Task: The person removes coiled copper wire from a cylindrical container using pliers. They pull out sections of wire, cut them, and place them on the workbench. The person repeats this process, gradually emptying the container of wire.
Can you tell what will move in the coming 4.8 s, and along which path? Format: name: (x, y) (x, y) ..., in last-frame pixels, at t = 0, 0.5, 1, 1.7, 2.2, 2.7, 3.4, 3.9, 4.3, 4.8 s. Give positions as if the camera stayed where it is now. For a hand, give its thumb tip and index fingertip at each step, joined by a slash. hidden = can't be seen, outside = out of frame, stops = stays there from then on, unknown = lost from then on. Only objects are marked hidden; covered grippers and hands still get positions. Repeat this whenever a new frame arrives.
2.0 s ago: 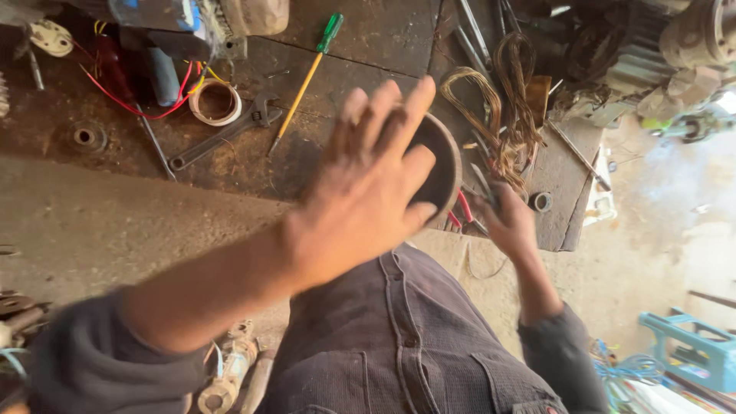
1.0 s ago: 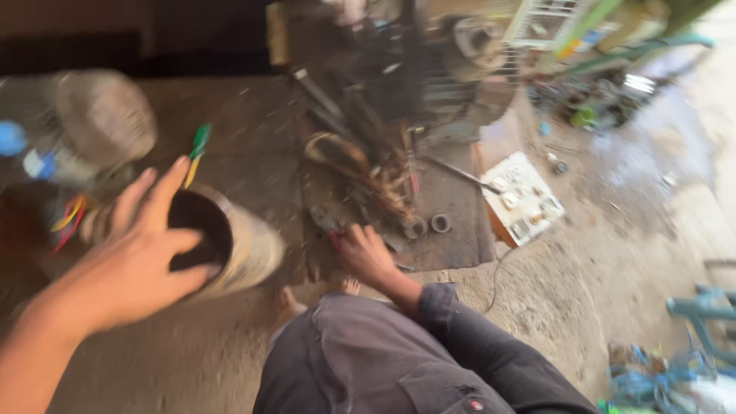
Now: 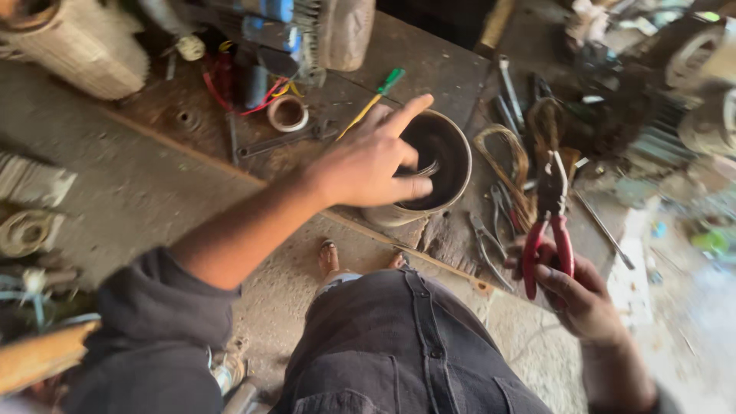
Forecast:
red-handled pliers: (551, 221) (505, 230) (481, 240) (492, 276) (473, 242) (448, 234) (477, 238) (450, 237) (458, 241) (467, 242)
copper wire bundle: (425, 168) (436, 176) (456, 177) (439, 185) (445, 166) (441, 160) (436, 162) (433, 188) (418, 171) (427, 145)
left hand: (420, 192)/(406, 170) (428, 187)/(415, 176) (430, 192)/(416, 173) (440, 219)/(427, 180) (438, 186)/(431, 172) (438, 183)/(424, 176) (446, 197)/(413, 196) (410, 210)/(393, 203) (417, 204)/(396, 191) (412, 140)/(417, 110)
right hand: (539, 269)/(515, 252) (545, 271)/(548, 271) (474, 281)/(474, 263) (477, 310)/(482, 284) (484, 273)/(451, 254) (462, 266)/(429, 238) (461, 272)/(465, 272) (445, 236)/(464, 220) (453, 292)/(460, 244) (477, 283)/(435, 245)

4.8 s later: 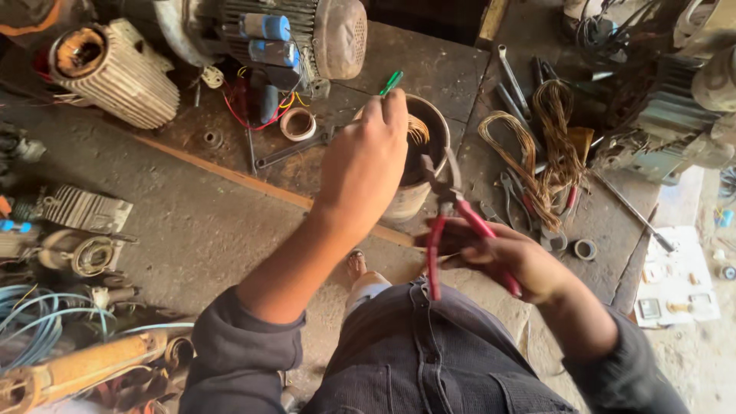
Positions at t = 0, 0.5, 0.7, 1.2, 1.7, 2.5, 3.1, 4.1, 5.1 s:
cylindrical metal container: (412, 155) (392, 151) (403, 148) (399, 145) (390, 142) (397, 165) (378, 156) (387, 145) (398, 152)
red-handled pliers: (455, 214) (431, 218) (426, 202) (435, 201) (421, 184) (468, 205) (447, 189) (489, 253) (440, 193)
copper wire bundle: (416, 130) (414, 138) (413, 141) (411, 150) (416, 135) (445, 138) (424, 135) (467, 157) (442, 110)
left hand: (395, 123)/(395, 94) (448, 132)/(413, 128) (436, 123)/(409, 139) (403, 138)/(401, 163) (320, 157)/(335, 178) (479, 111)/(453, 60) (452, 104)/(410, 104) (436, 117)/(429, 89) (436, 85)/(421, 73)
right hand: (471, 255)/(433, 225) (422, 227)/(403, 234) (413, 221)/(406, 227) (432, 235)/(402, 225) (424, 242)/(422, 206) (471, 236)/(489, 181) (434, 218)/(439, 182) (484, 265)/(477, 248) (448, 217)/(473, 192)

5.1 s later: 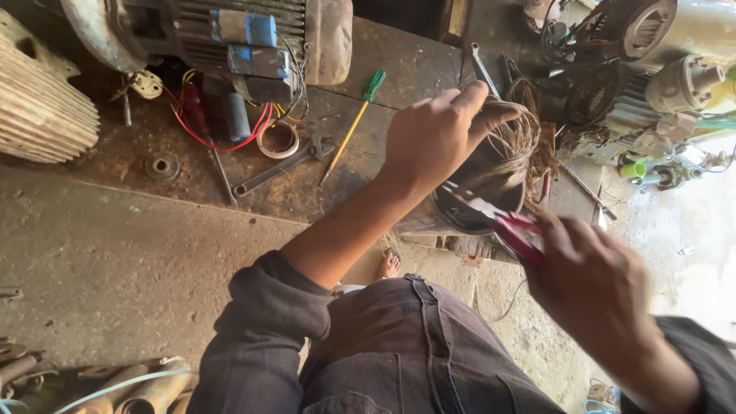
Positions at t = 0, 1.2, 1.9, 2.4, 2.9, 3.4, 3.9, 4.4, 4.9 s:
cylindrical metal container: (474, 190) (468, 191) (462, 182) (450, 184) stops
red-handled pliers: (501, 221) (514, 226) (488, 219) (474, 199) (487, 210) stops
copper wire bundle: (514, 144) (508, 157) (464, 147) (552, 85) (714, 66) (566, 126) (643, 188) (631, 183) (689, 247)
left hand: (513, 120)/(481, 102) (513, 125)/(505, 87) (511, 215)/(493, 193) outside/(621, 44) (704, 56)/(672, 96) (599, 61)/(630, 84) (630, 174)/(567, 119) (625, 240)/(621, 194) (519, 255)/(517, 247)
right hand: (519, 245)/(538, 219) (511, 237)/(502, 241) (495, 239)/(486, 220) (479, 217)/(500, 179) (715, 96)/(679, 66) (596, 167)/(674, 141) (723, 242)/(685, 182) (652, 110)/(656, 91) outside

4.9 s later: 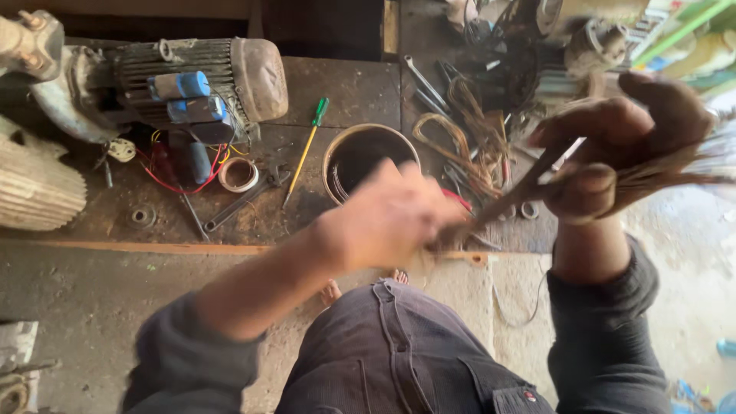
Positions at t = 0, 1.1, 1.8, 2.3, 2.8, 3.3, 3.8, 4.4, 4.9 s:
cylindrical metal container: (370, 170) (370, 170) (370, 170) (370, 170) (365, 180) (365, 176) (372, 177) (384, 183) (374, 181)
red-handled pliers: (453, 195) (453, 195) (453, 195) (453, 195) (453, 195) (426, 195) (486, 208) (466, 194) (457, 211)
copper wire bundle: (552, 184) (500, 212) (297, 130) (260, 160) (251, 172) stops
left hand: (435, 230)/(430, 223) (237, 238)/(222, 219) (231, 190)/(219, 183) (264, 162)/(244, 143) (370, 212)/(362, 189) (370, 198)/(352, 176) (378, 192)/(360, 171) (374, 188)/(371, 137) (387, 152)/(362, 98)
right hand: (606, 135)/(630, 71) (529, 225)/(519, 224) (443, 160)/(437, 126) (464, 236)/(468, 224) (430, 214)/(439, 197) (417, 192)/(431, 192) (505, 239)/(488, 242) (464, 207)/(490, 220) (450, 249)/(462, 237)

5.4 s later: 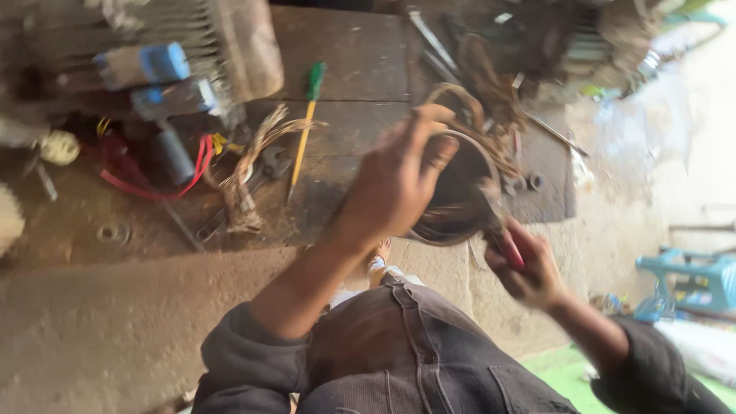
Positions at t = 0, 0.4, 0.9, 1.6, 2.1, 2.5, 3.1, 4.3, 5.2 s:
cylindrical metal container: (443, 193) (449, 188) (440, 179) (422, 182) (429, 181) (427, 180) (432, 175) (431, 186) (431, 187)
red-handled pliers: (501, 230) (510, 246) (500, 231) (505, 195) (515, 217) (522, 214) (485, 213) (489, 226) (476, 224)
copper wire bundle: (446, 213) (471, 193) (460, 174) (459, 175) (470, 187) (471, 200) (451, 193) hidden (440, 185)
left hand: (452, 144)/(442, 114) (495, 237)/(458, 169) (460, 192)/(447, 173) (479, 191)/(452, 191) (486, 203)/(453, 211) (484, 213)/(448, 223) (470, 215)/(440, 219) (476, 134)/(440, 150) (439, 204)/(422, 225)
right hand: (492, 251)/(485, 234) (529, 293)/(493, 260) (519, 259)/(455, 246) (517, 226)/(509, 231) (533, 268)/(515, 265) (537, 245)/(534, 233) (482, 229)/(477, 209) (471, 246)/(462, 240) (457, 260)/(459, 248)

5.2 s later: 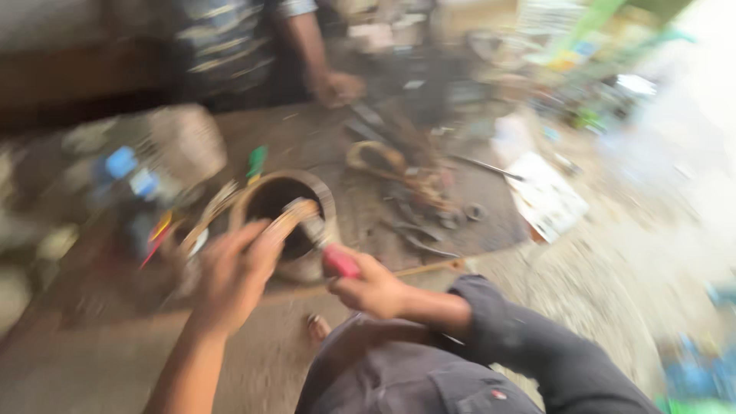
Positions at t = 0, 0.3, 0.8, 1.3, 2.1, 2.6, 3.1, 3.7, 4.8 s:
cylindrical metal container: (285, 224) (296, 233) (302, 240) (289, 228) (285, 221) stops
red-handled pliers: (329, 251) (301, 223) (355, 236) (326, 241) (378, 234) (401, 230) (439, 240) (409, 247) (424, 271)
copper wire bundle: (287, 221) (278, 189) (337, 180) (289, 171) (359, 163) (190, 81) (189, 174) (188, 215) (196, 216)
left hand: (271, 234)/(275, 256) (210, 259)/(225, 286) (335, 175)/(315, 195) (286, 178)/(297, 193) (400, 205)/(381, 201) (210, 149)/(228, 156) outside (176, 228)/(172, 238) (316, 223)/(302, 225)
right hand: (325, 286)/(329, 276) (339, 252)/(329, 223) (358, 263)/(357, 236) (330, 261)/(374, 239) (352, 277)/(343, 246) (407, 259)/(408, 238) (438, 264)/(446, 263) (408, 268)/(415, 256) (424, 288)/(427, 271)

